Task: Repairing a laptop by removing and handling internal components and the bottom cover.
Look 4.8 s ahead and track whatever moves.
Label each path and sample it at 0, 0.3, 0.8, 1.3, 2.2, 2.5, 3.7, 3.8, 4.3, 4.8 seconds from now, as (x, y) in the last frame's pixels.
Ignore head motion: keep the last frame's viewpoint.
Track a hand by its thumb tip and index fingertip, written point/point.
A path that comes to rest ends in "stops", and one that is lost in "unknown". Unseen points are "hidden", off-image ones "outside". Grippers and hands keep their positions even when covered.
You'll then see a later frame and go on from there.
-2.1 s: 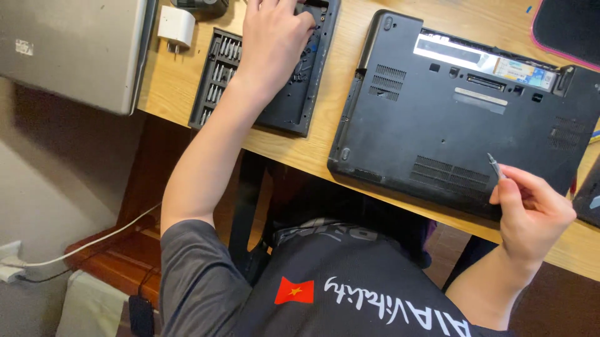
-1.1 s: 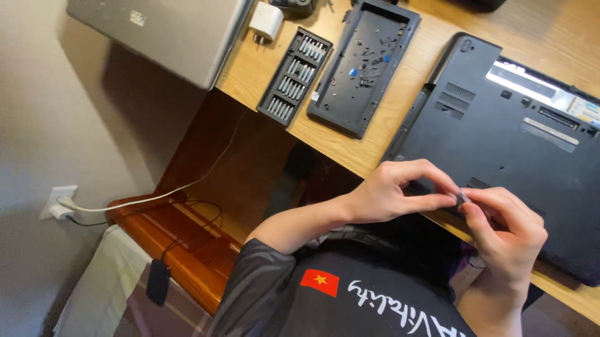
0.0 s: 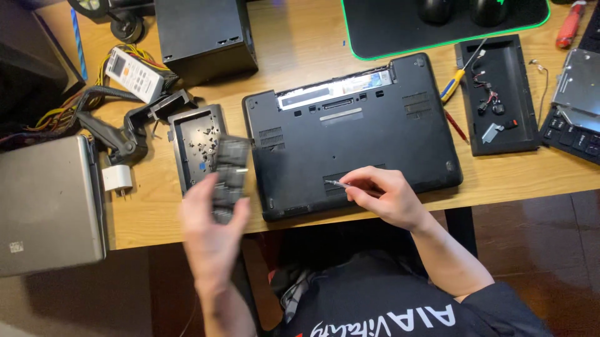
silver precision screwdriver: (349, 186) (355, 184) (351, 188) (381, 192) (364, 137) (363, 142) (375, 186) (396, 174) (398, 180) (390, 184)
black screwdriver bit holder: (230, 178) (319, 155) (337, 164) (337, 164) (336, 164) (338, 166) (339, 172) (339, 170) (306, 171) (155, 201)
left hand: (242, 202)/(211, 177) (326, 182)/(305, 150) (336, 185)/(337, 175) (357, 206)/(352, 196) (337, 184)/(336, 163) (336, 189)/(337, 160) (334, 193)/(331, 165) (348, 192)/(336, 160) (315, 195)/(301, 164) (183, 212)/(154, 199)
right hand: (351, 192)/(344, 182) (351, 187)/(347, 176) (353, 193)/(351, 180) (362, 201)/(360, 193) (345, 154)/(347, 151) (347, 155)/(348, 145) (355, 182)/(356, 176) (368, 169)/(368, 164) (381, 164)/(382, 158) (371, 169)/(372, 164)

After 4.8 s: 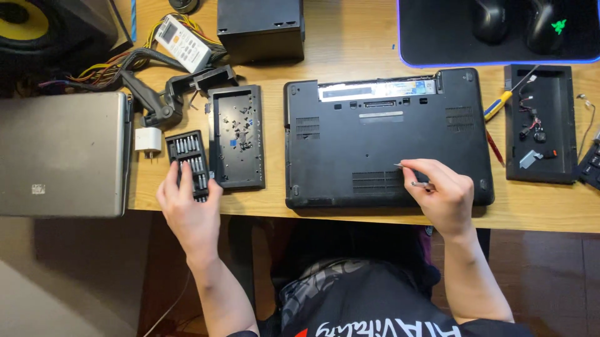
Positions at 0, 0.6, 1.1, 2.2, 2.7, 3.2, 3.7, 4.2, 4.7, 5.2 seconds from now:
silver precision screwdriver: (422, 185) (425, 186) (414, 237) (372, 230) (382, 233) (383, 230) (423, 175) (415, 173) (407, 175) (411, 169)
small metal screwdriver bit: (397, 165) (402, 166) (369, 226) hidden hidden hidden (382, 167) (376, 167) (368, 169) (376, 158)
left hand: (212, 181)/(188, 164) (206, 176)/(185, 159) (366, 241)/(362, 222) (360, 237)/(361, 229) (363, 240)/(363, 229) (354, 240)/(352, 229) (243, 142)/(239, 137) (239, 110)/(237, 105) (255, 104)/(250, 103) (279, 137)/(280, 129)
right hand: (404, 168)/(406, 163) (409, 168)/(412, 162) (381, 234)/(376, 228) (369, 239)/(361, 223) (370, 244)/(365, 222) (384, 240)/(377, 222) (413, 175)/(415, 171) (407, 173)/(408, 170) (402, 174)/(403, 169) (407, 172)/(406, 164)

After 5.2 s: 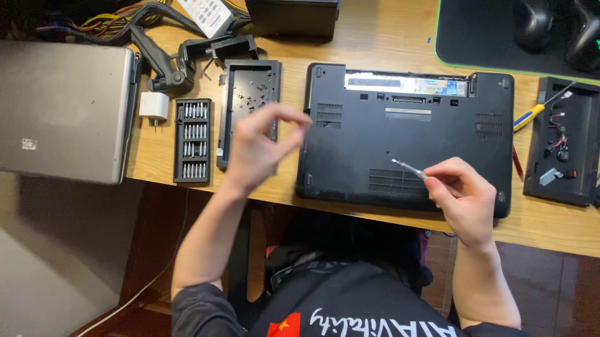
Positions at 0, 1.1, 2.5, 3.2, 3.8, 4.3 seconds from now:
silver precision screwdriver: (431, 179) (423, 200) (456, 166) (362, 88) (361, 91) (373, 88)
small metal screwdriver bit: (396, 161) (375, 184) (394, 174) (333, 112) stops
tiny black screw: hidden (370, 183) (390, 176) (331, 114) (332, 115) (336, 116)
left hand: (301, 127)/(305, 118) (363, 179)/(370, 182) (385, 182)/(390, 173) (329, 120)/(331, 112) (329, 122)/(333, 112) (332, 123)/(337, 113)
right hand: (427, 181)/(428, 173) (417, 192)/(417, 184) (445, 163)/(446, 156) (362, 91)/(363, 91) (379, 87)/(370, 86) (375, 90)/(375, 91)

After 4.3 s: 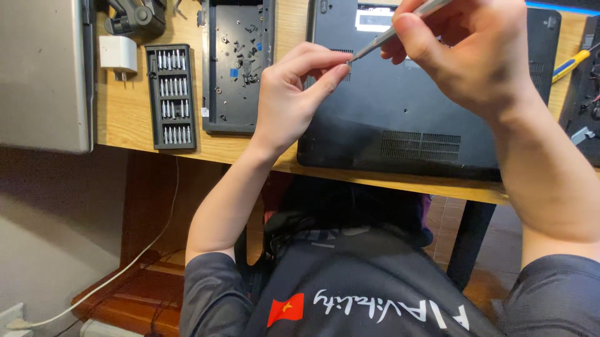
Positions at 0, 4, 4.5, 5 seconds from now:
silver precision screwdriver: (405, 22) hidden hidden outside
small metal screwdriver bit: (352, 59) hidden hidden (339, 8)
left hand: (343, 72)/(349, 58) (349, 73)/(343, 35) (346, 73)/(344, 32) (348, 74)/(347, 31)

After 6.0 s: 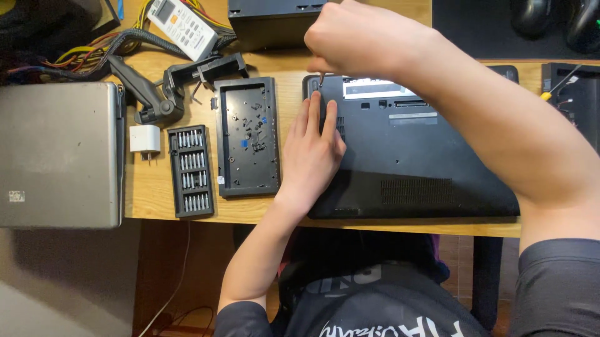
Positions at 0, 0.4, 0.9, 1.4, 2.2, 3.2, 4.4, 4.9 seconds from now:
silver precision screwdriver: (322, 73) (326, 61) (325, 74) (324, 65) (321, 63) (324, 56) stops
right hand: (317, 68)/(337, 52) (327, 67)/(321, 54) (319, 70)/(342, 56) (329, 67)/(325, 62) (317, 72)/(337, 59) (317, 73)/(328, 56) (321, 74)/(324, 59) (318, 70)/(323, 59)

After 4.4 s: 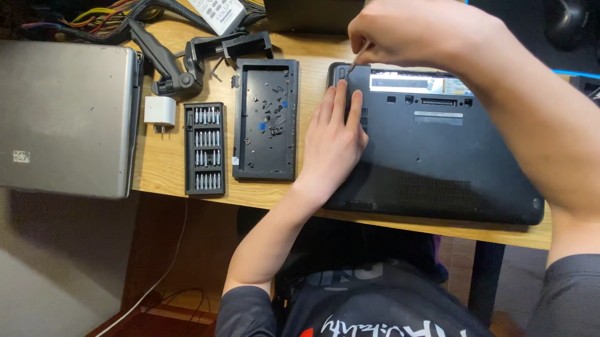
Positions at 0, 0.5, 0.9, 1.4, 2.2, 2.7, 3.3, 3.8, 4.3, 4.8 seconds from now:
silver precision screwdriver: (362, 51) (359, 48) (358, 48) (359, 46) (355, 43) (353, 49) (352, 50) (469, 141) (471, 145) (456, 152)
small metal screwdriver bit: (351, 69) (349, 70) (347, 73) (346, 72) (342, 71) (339, 73) (336, 64) (426, 141) (424, 142) (412, 150)
left hand: (356, 129)/(354, 91) (358, 128)/(355, 90) (356, 128)/(354, 91) (356, 129)/(351, 91) (354, 128)/(347, 91) (354, 128)/(346, 89) (349, 127)/(345, 92) (264, 147)/(266, 134) (247, 124)/(246, 112) (261, 119)/(260, 107)
right hand: (358, 65)/(362, 50) (354, 61)/(360, 49) (358, 70)/(356, 37) (355, 63)/(365, 47) (349, 59)/(356, 45) (346, 62)/(348, 50) (349, 68)/(359, 50) (476, 142)/(467, 139) (473, 143)/(466, 143) (458, 147)/(451, 142)

